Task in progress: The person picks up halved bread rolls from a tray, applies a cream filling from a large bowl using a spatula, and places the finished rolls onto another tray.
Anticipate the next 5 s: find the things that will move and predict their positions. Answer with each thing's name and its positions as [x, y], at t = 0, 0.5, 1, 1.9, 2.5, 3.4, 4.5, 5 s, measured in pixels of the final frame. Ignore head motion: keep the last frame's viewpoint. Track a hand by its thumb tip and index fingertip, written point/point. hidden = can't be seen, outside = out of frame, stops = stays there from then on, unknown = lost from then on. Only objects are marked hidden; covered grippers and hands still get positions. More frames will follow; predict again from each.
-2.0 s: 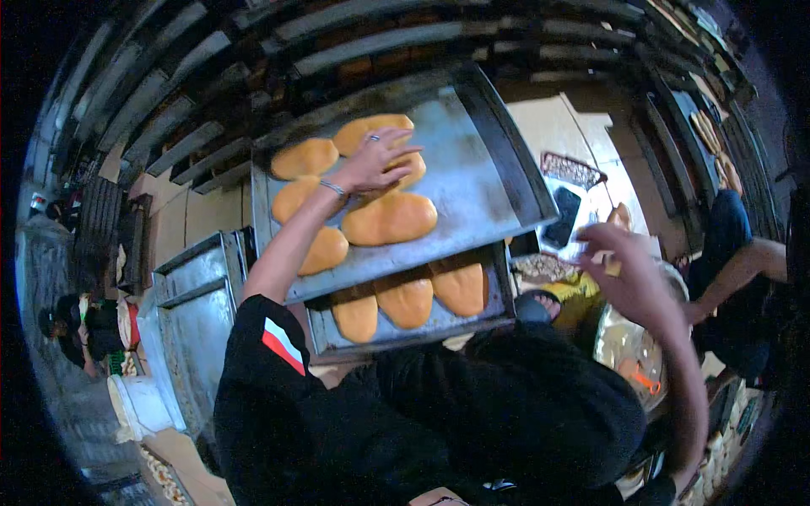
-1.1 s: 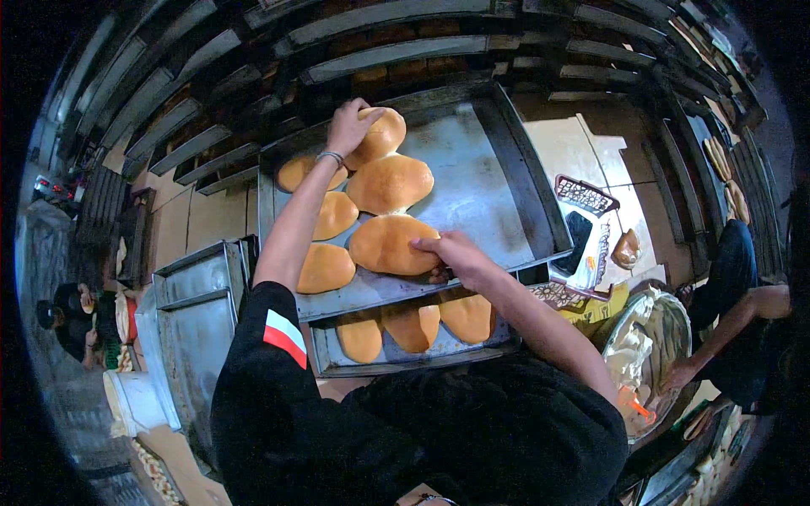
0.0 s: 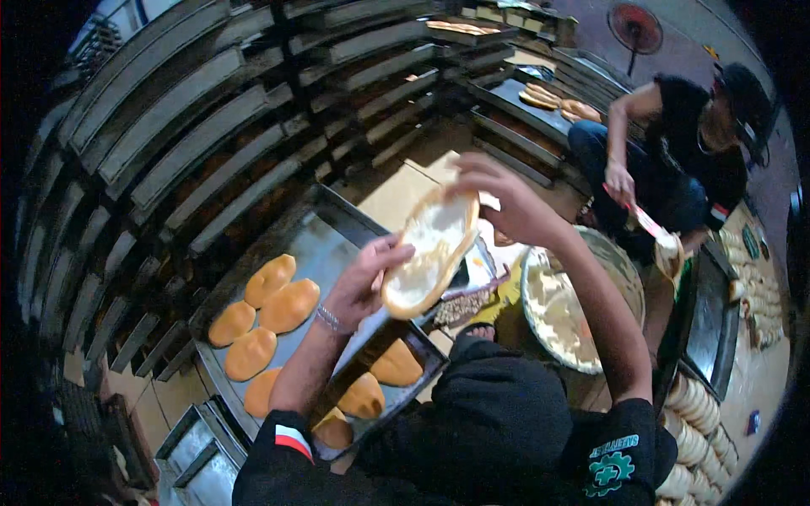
split oval bread roll: [430, 250] [515, 234] [522, 239] [461, 240] [452, 216] [472, 225] [461, 253] [462, 258]
orange spatula: [602, 323] [602, 323] [602, 323] hidden hidden hidden [581, 256] [550, 222]
left hand: [409, 248]/[421, 239] [506, 245]/[499, 221] [514, 257]/[511, 236] [413, 268]/[418, 245] [420, 250]/[416, 213] [465, 218]/[464, 210] [468, 241]/[470, 240] [466, 245]/[468, 243]
right hand: [476, 214]/[452, 195] [541, 289]/[540, 254] [558, 237]/[545, 253] [481, 255]/[470, 228] [477, 228]/[475, 207] [575, 290]/[570, 265] [604, 262]/[606, 263] [565, 224]/[565, 223]

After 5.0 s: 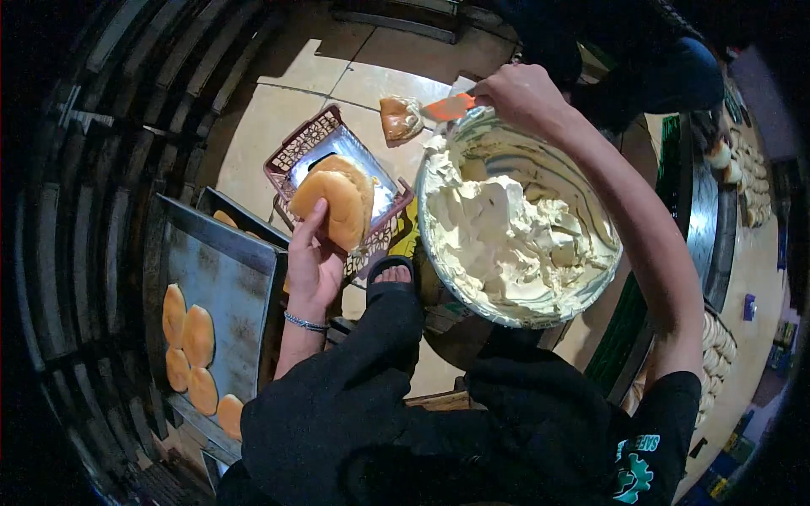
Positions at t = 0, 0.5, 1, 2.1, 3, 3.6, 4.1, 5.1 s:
split oval bread roll: [334, 202] [320, 209] [336, 210] [305, 209] [331, 208] [328, 212] [327, 215] [349, 211]
orange spatula: [458, 104] [473, 179] [474, 128] [504, 238] hidden hidden hidden [551, 273]
left hand: [317, 203]/[325, 189] [303, 209]/[315, 196] [317, 212]/[327, 198] [287, 210]/[298, 198] [316, 210]/[325, 197] [311, 211]/[320, 199] [311, 214]/[321, 201] [330, 213]/[340, 200]
right hand: [487, 102]/[486, 100] [515, 161]/[511, 158] [490, 115]/[494, 113] [541, 249]/[553, 247] [441, 136]/[450, 138] [425, 187]/[435, 187] [449, 279]/[467, 274] [564, 277]/[568, 277]

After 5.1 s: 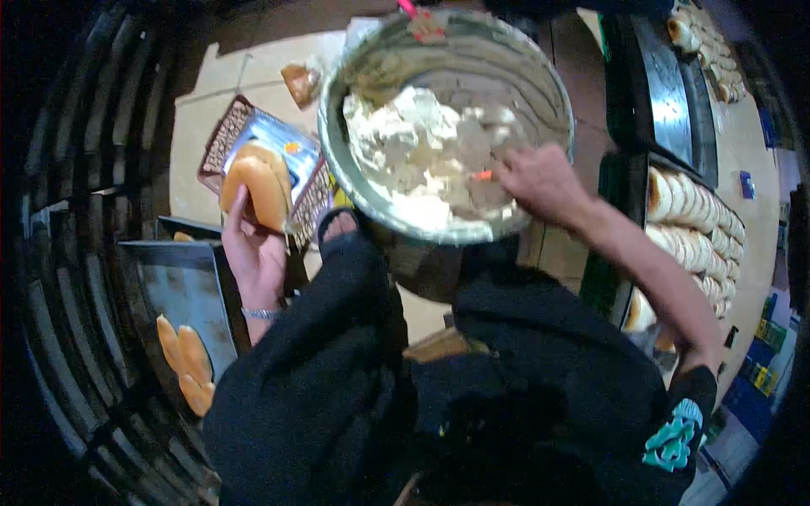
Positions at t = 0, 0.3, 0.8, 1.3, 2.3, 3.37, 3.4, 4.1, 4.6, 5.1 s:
orange spatula: [481, 176] [551, 142] [542, 198] [490, 203] [548, 108] [491, 197] [491, 196] [510, 170] [510, 186] [568, 227]
right hand: [507, 179]/[512, 177] [575, 136]/[575, 130] [569, 201]/[571, 197] [505, 189]/[517, 201] [573, 100]/[573, 98] [508, 190]/[519, 188] [505, 190]/[518, 188] [535, 178]/[535, 177] [553, 216]/[534, 187] [619, 266]/[597, 231]

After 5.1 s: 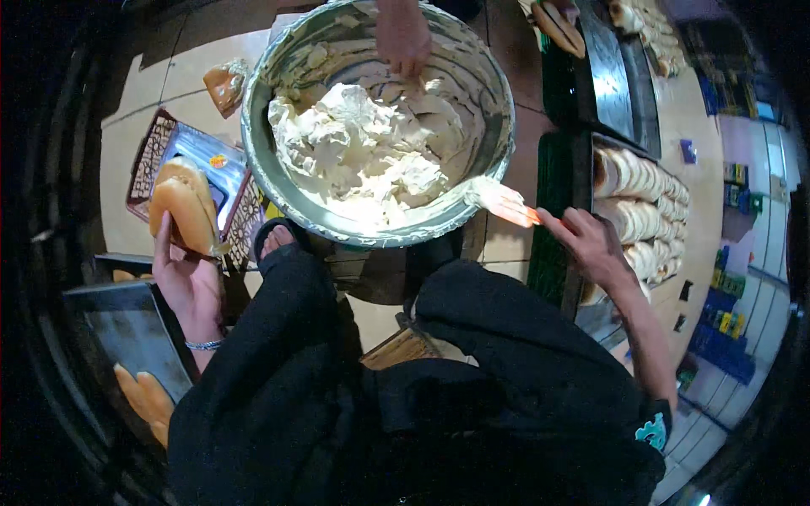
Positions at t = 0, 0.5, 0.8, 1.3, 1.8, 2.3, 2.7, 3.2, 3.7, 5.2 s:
split oval bread roll: [184, 207] [184, 208] [188, 209] [186, 210] [189, 210] [192, 209] [200, 205] [251, 193] [333, 172] [277, 136]
orange spatula: [516, 209] [529, 195] [537, 142] [471, 189] [450, 149] [440, 180] [424, 188] [449, 128] [397, 116] [398, 125]
right hand: [573, 242]/[547, 211] [565, 205]/[559, 215] [581, 156]/[577, 154] [504, 174]/[505, 175] [500, 150]/[492, 140] [464, 174]/[459, 166] [449, 178]/[448, 173] [477, 145]/[463, 142] [456, 140]/[441, 111] [468, 179]/[448, 145]

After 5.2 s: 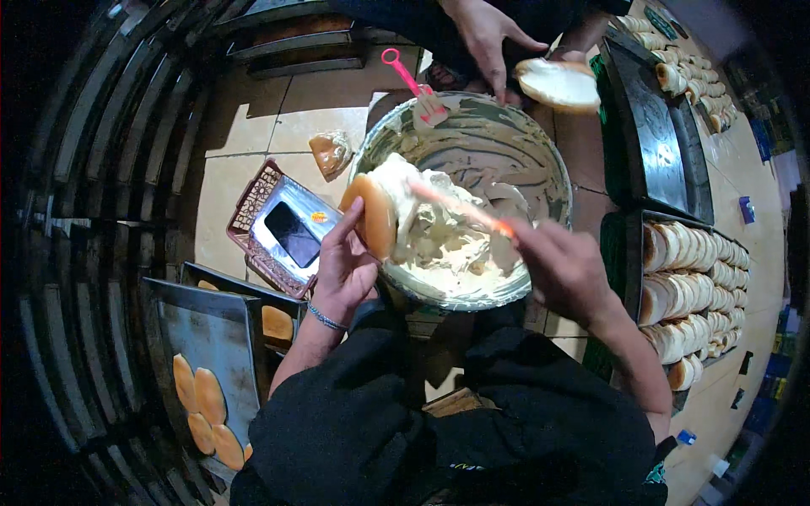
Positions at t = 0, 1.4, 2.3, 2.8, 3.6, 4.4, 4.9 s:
split oval bread roll: [378, 209] [363, 202] [362, 205] [395, 211] [383, 220] [396, 232] [387, 215]
orange spatula: [471, 213] [433, 265] [493, 200] [458, 222] [476, 160] [465, 182] [454, 203]
left hand: [351, 204]/[368, 191] [339, 197]/[357, 183] [381, 232]/[352, 183] [410, 230]/[378, 181] [389, 234]/[373, 194] [379, 227]/[386, 209] [360, 208]/[376, 196]
right hand: [521, 256]/[506, 230] [503, 266]/[488, 249] [532, 245]/[523, 229] [491, 266]/[484, 244] [522, 207]/[514, 193] [536, 194]/[513, 178] [519, 233]/[500, 212]

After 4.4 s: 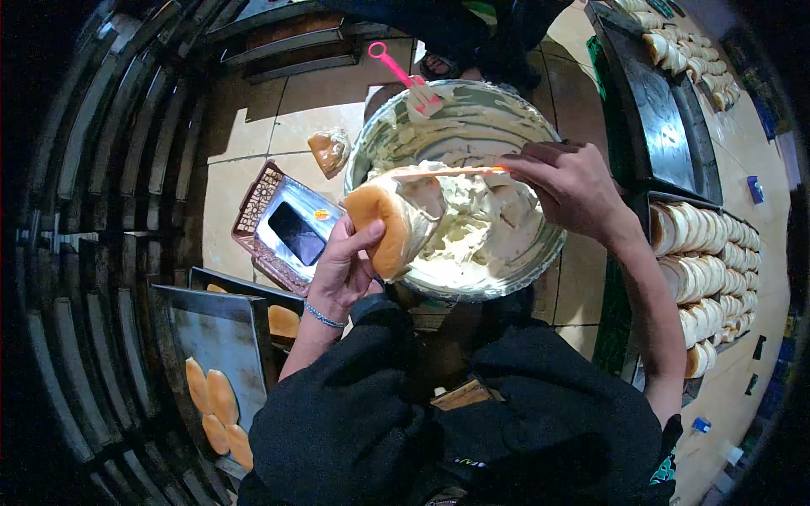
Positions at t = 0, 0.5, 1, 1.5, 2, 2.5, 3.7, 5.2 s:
split oval bread roll: [392, 225] [384, 209] [360, 196] [389, 229] [386, 226] [401, 249] [357, 211] [356, 201]
orange spatula: [458, 171] [448, 193] [420, 248] [469, 164] [479, 182] [461, 200] [496, 184] [431, 190]
left hand: [375, 221]/[382, 202] [357, 204]/[373, 191] [337, 198]/[353, 183] [362, 229]/[373, 205] [372, 238]/[375, 208] [379, 256]/[389, 219] [362, 237]/[344, 189] [384, 214]/[339, 174]
right hand: [532, 179]/[506, 164] [517, 220]/[496, 199] [493, 273]/[466, 246] [520, 200]/[508, 179] [536, 211]/[518, 192] [533, 209]/[509, 186] [541, 219]/[527, 198] [480, 240]/[471, 216]

